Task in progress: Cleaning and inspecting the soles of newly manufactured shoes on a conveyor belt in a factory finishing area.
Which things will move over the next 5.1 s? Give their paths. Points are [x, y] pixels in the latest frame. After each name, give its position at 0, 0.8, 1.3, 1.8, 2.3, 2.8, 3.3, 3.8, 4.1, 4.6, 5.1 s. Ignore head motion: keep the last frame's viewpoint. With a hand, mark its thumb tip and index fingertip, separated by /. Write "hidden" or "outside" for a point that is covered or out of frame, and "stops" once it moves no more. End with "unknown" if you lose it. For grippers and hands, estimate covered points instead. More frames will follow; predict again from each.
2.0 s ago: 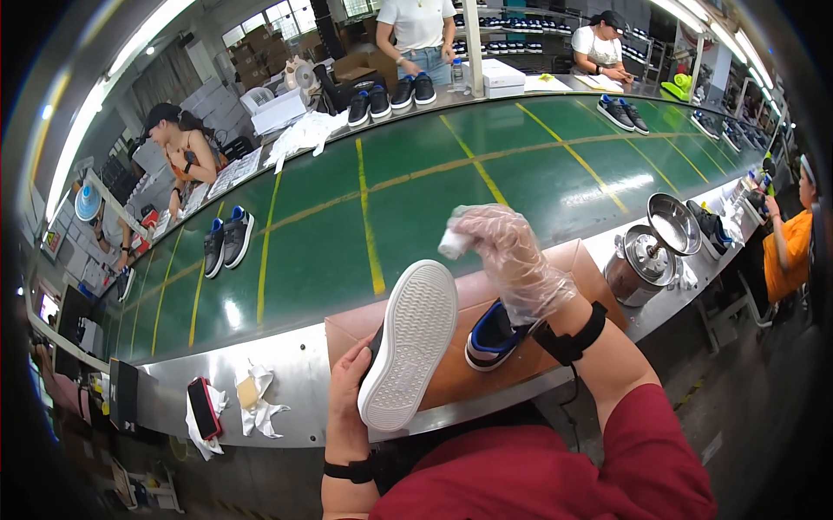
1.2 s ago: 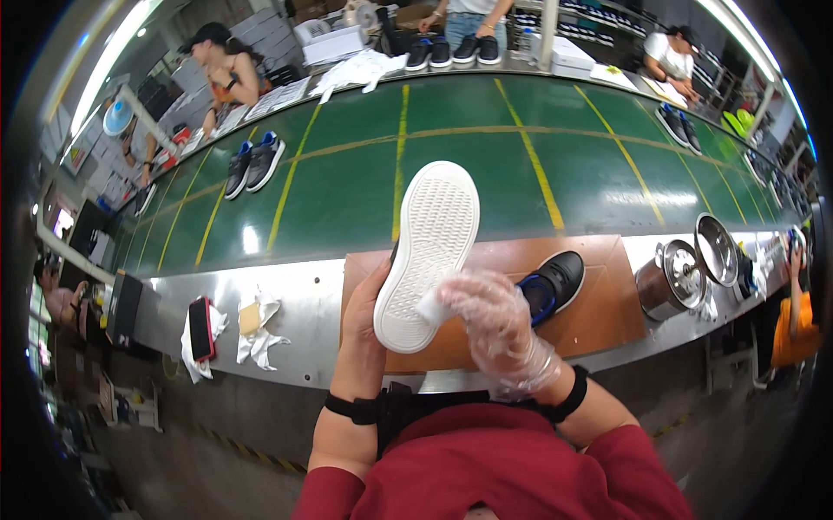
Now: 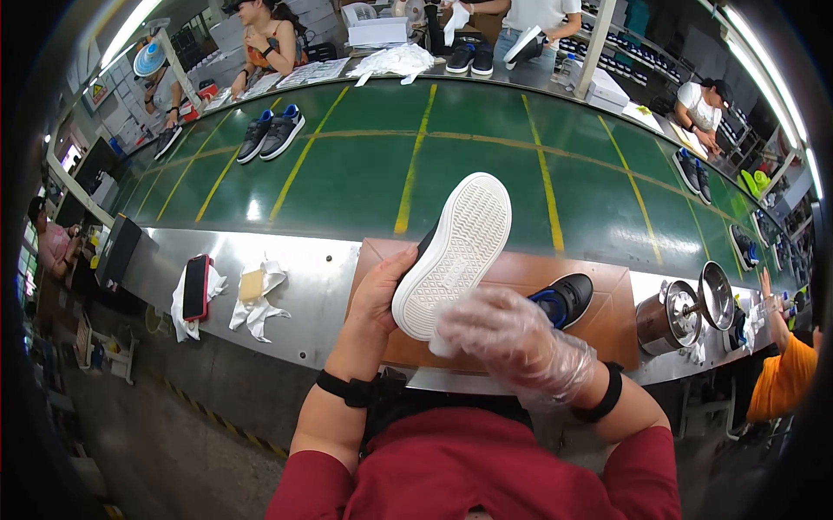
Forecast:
black sneaker with white sole and blue lining: [450, 256] [448, 258] [447, 262] [413, 298] [408, 272] [431, 234] [500, 271] [471, 249] [398, 130] [389, 115] [389, 115]
black sneaker with white sole and blue lining: [557, 303] [557, 303] [557, 303] [557, 303] [557, 303] [557, 303] [550, 311] [519, 232] [429, 156] [417, 119] [417, 119]
small white wiping cloth: [445, 342] [427, 358] [394, 356] [451, 233] [487, 238] [524, 334] [589, 331] [598, 314] [578, 288] [577, 276] [553, 292]
left hand: [411, 247]/[433, 248] [406, 250]/[433, 248] [409, 261]/[434, 262] [405, 273]/[426, 268] [387, 266]/[418, 263] [444, 246]/[445, 215] [498, 335]/[525, 313] [509, 245]/[499, 233] [419, 99]/[424, 110] [399, 61]/[400, 84] [435, 256]/[431, 253]
right hand: [467, 347]/[444, 334] [461, 378]/[433, 360] [440, 383]/[411, 364] [477, 265]/[456, 242] [509, 247]/[500, 231] [546, 343]/[545, 323] [604, 342]/[608, 321] [602, 318]/[608, 301] [585, 293]/[588, 273] [580, 276]/[582, 259] [559, 292]/[561, 276]

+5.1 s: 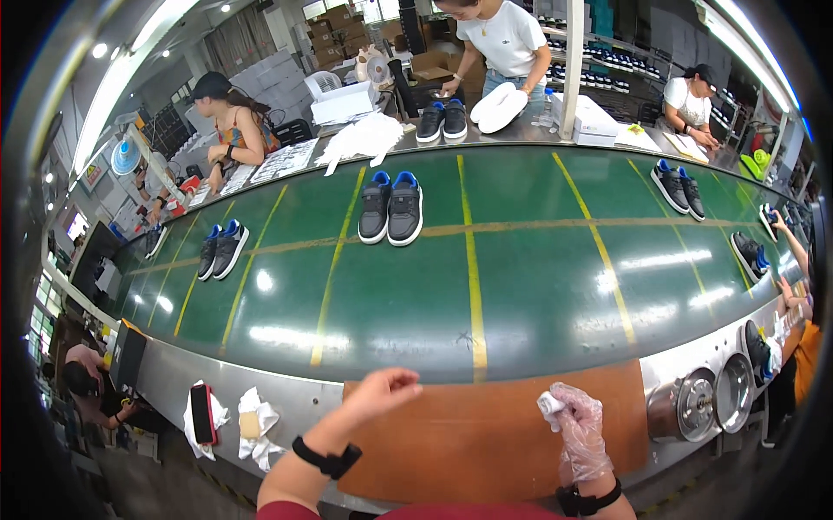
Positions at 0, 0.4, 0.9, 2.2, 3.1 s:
small white wiping cloth: [549, 407] [621, 397] [738, 366] [725, 363] hidden
left hand: [419, 386]/[417, 378] [445, 487]/[446, 469] [455, 479]/[458, 460] [456, 479]/[456, 460] [472, 474]/[469, 453]
right hand: [555, 408]/[556, 396] [641, 409]/[642, 396] [731, 379]/[736, 362] [554, 415]/[552, 404] [568, 412]/[566, 397]

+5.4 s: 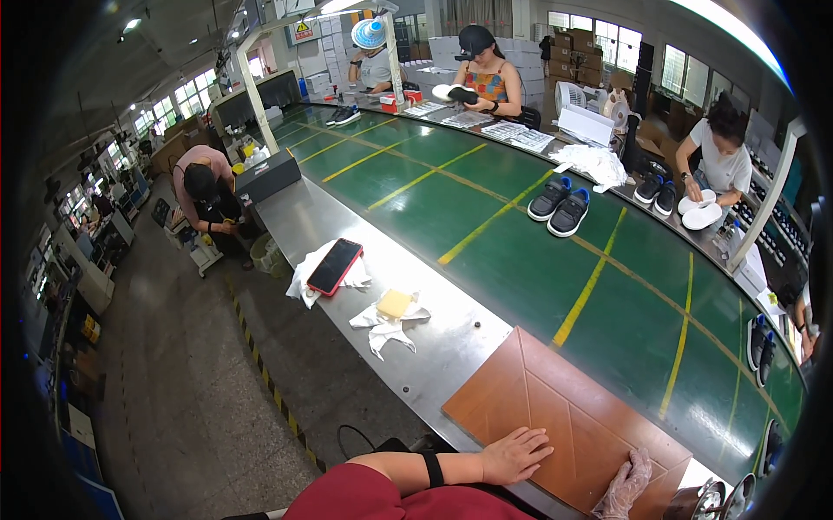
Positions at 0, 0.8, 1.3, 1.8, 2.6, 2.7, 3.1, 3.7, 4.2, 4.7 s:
right hand: [628, 461]/[634, 450] [628, 461]/[634, 450] [632, 464]/[638, 452] [639, 471]/[645, 458] [647, 474]/[653, 462] [648, 474]/[654, 462] [652, 476]/[657, 465] [655, 481]/[658, 471] [660, 481]/[663, 471] [665, 482]/[668, 472]

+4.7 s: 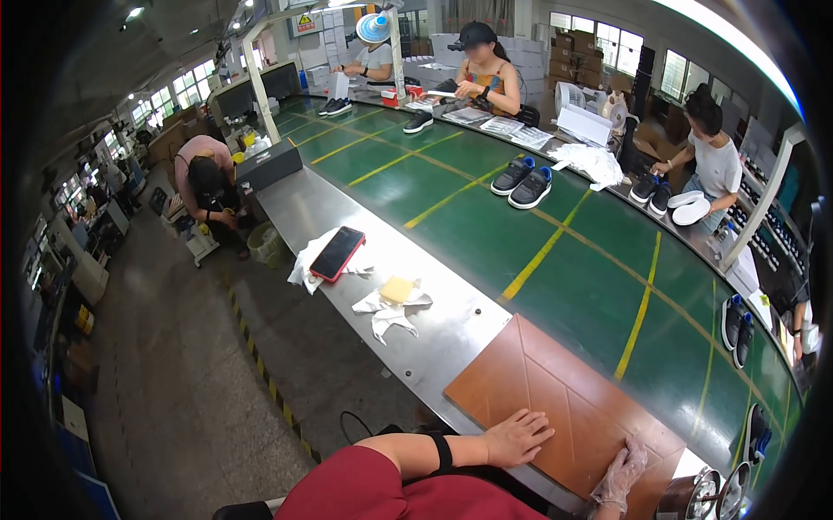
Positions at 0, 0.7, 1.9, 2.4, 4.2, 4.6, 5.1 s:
left hand: [536, 449]/[552, 430] [538, 452]/[556, 431] [554, 460]/[568, 439] [559, 462]/[574, 441] [558, 473]/[575, 455] [559, 473]/[577, 454] [517, 451]/[539, 428]
right hand: [626, 451]/[628, 441] [627, 455]/[630, 445] [636, 460]/[639, 450] [641, 460]/[643, 450] [642, 468]/[643, 461] [644, 466]/[646, 456] [632, 481]/[639, 467]

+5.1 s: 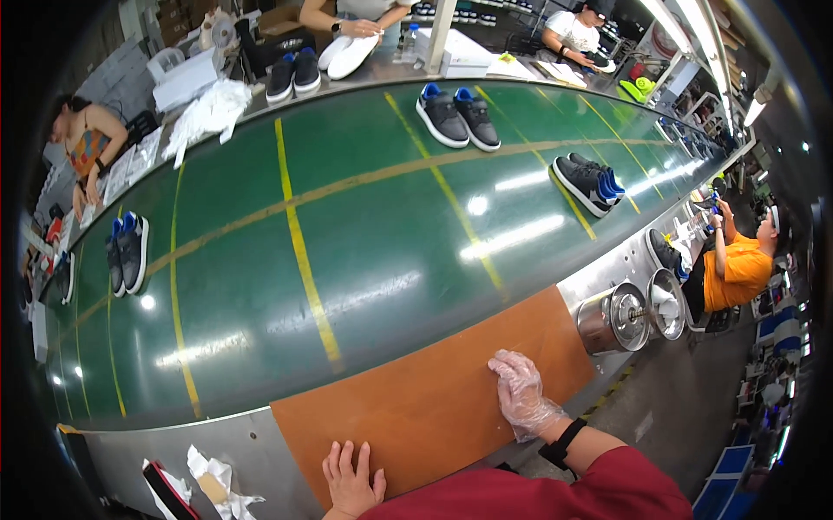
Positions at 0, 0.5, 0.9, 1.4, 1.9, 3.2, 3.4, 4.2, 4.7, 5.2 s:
small white wiping cloth: [666, 307] [666, 307] [666, 307] [666, 307] [666, 307] hidden hidden hidden [657, 272] [652, 274]
black sneaker with white sole and blue lining: [441, 117] [441, 117] [441, 117] [441, 117] [441, 117] [350, 239] [347, 267] [331, 258] [314, 286] [311, 290]
black sneaker with white sole and blue lining: [476, 120] [476, 120] [476, 120] [476, 120] [476, 120] [341, 196] [324, 228] [310, 226] [287, 264] [268, 294]
left hand: [381, 475]/[366, 449] [370, 452]/[357, 428] [366, 444]/[353, 418] [359, 426]/[345, 399] [376, 440]/[359, 412] [398, 448]/[377, 426] [403, 446]/[384, 418] [298, 275]/[289, 268] [301, 313]/[286, 297] [314, 301]/[302, 299]
right hand: [505, 379]/[496, 366] [491, 367]/[484, 354] [496, 233]/[486, 219] [479, 128]/[470, 117] [478, 118]/[479, 123] [376, 172]/[365, 170] [353, 198]/[346, 191] [636, 207]/[632, 192] [658, 274]/[653, 268] [654, 271]/[656, 268]

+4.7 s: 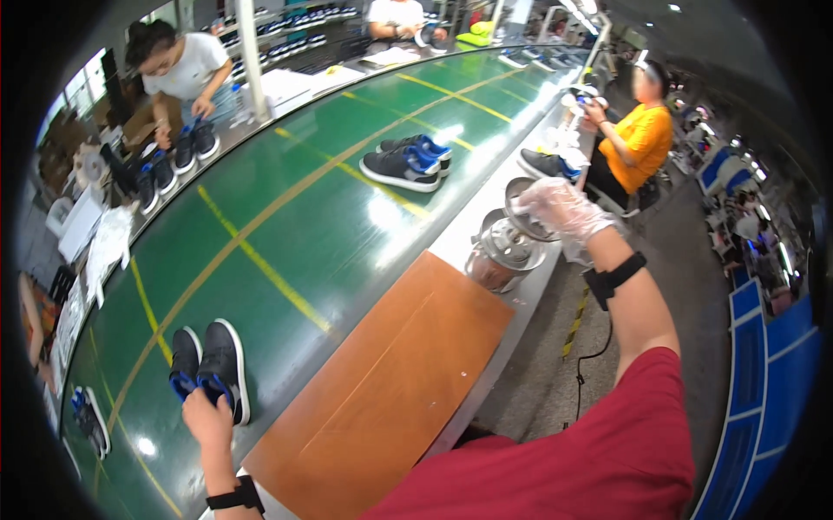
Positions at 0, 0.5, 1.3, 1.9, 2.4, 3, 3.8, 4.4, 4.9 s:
small white wiping cloth: [523, 208] [521, 212] [257, 430] [277, 444] [356, 474] [321, 495] [264, 355] [351, 507] [223, 399]
black sneaker with white sole and blue lining: [224, 370] [218, 376] [309, 408] [310, 404] [278, 409] [291, 408] [299, 429] [263, 406] [276, 418]
black sneaker with white sole and blue lining: [186, 364] [179, 397] stops
left hand: [221, 399]/[204, 391] [221, 386]/[215, 387] [269, 422]/[292, 408] [274, 419]/[297, 407] [244, 436]/[268, 413] [259, 442]/[278, 415] [270, 460]/[286, 433] [240, 445]/[253, 418] [247, 440]/[266, 415]
right hand: [535, 206]/[528, 203] [533, 205]/[533, 201] [319, 444]/[271, 442] [312, 429]/[280, 435] [392, 460]/[359, 480] [348, 483]/[316, 489] [282, 336]/[265, 340] [364, 501]/[339, 502] [244, 385]/[226, 385]

